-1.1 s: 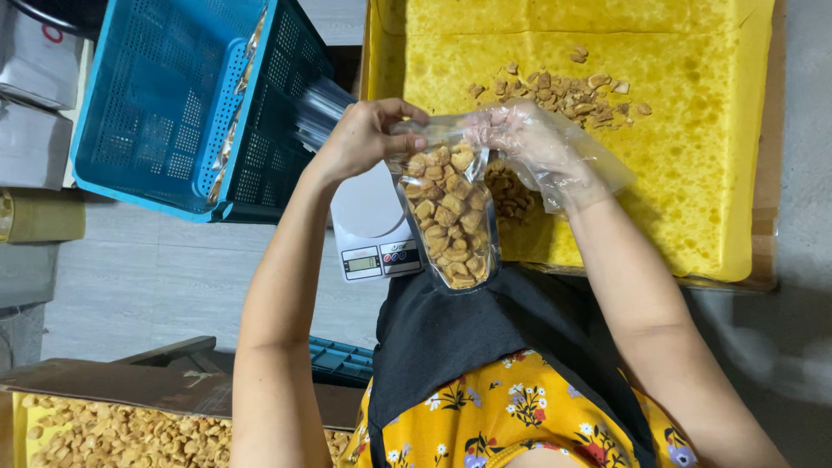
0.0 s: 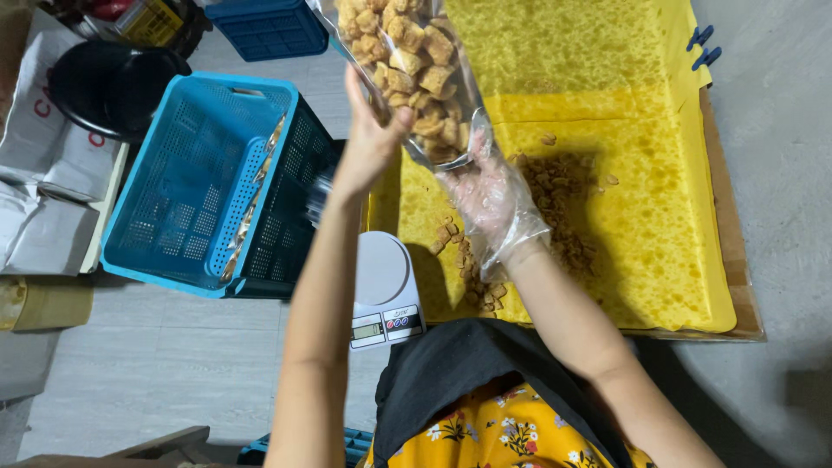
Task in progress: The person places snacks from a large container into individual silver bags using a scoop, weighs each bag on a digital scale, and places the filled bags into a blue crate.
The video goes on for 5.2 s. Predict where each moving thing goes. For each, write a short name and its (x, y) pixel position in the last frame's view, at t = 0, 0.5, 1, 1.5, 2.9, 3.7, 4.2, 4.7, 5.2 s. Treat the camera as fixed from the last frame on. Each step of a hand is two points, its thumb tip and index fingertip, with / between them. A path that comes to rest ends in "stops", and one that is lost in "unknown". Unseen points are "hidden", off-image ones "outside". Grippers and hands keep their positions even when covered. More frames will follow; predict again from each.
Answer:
clear and silver snack bag: (408, 65) (427, 71) (432, 59) (442, 78) (426, 173) (459, 174) (399, 167) (378, 175) (376, 173)
left hand: (416, 104)/(348, 45) (437, 108)/(436, 98) (449, 101)/(402, 55) (445, 151)/(413, 83) (445, 216)/(432, 180) (467, 219)/(460, 187) (419, 216)/(405, 187) (396, 220)/(384, 199) (394, 217)/(381, 195)
right hand: (484, 131)/(458, 115) (485, 146)/(466, 127) (487, 141)/(464, 119) (502, 158)/(472, 145) (492, 229)/(491, 223) (529, 102)/(522, 89) (494, 181)/(482, 173) (451, 222)/(450, 219) (484, 190)/(492, 190)

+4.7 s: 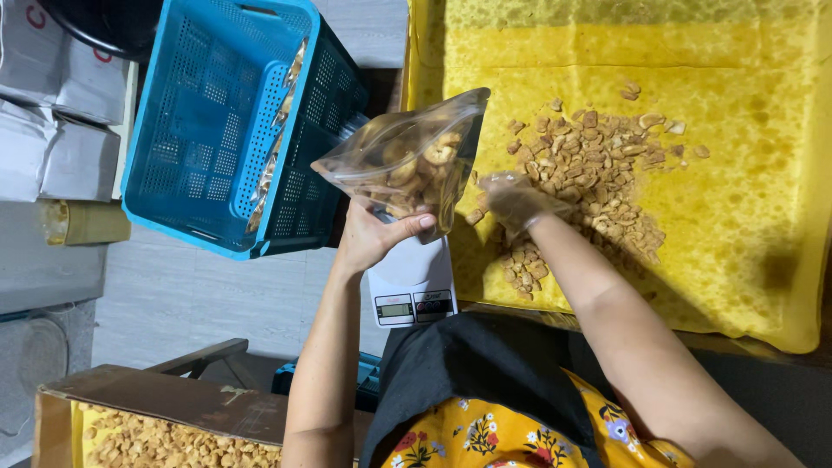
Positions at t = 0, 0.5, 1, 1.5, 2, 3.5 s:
clear and silver snack bag: (411, 162) (407, 157) (416, 160) (456, 183) (498, 220) (502, 319)
small golden snack piece: hidden hidden hidden (565, 98) (527, 195) hidden
left hand: (430, 222)/(416, 189) (428, 215)/(413, 182) (434, 215)/(420, 183) (467, 234)/(456, 198) (507, 266)/(498, 230) (500, 257)/(497, 227)
right hand: (491, 187)/(489, 183) (534, 154)/(544, 154) (534, 154)/(533, 144) (566, 114)/(558, 95) (549, 212)/(539, 183) (520, 262)/(520, 247)

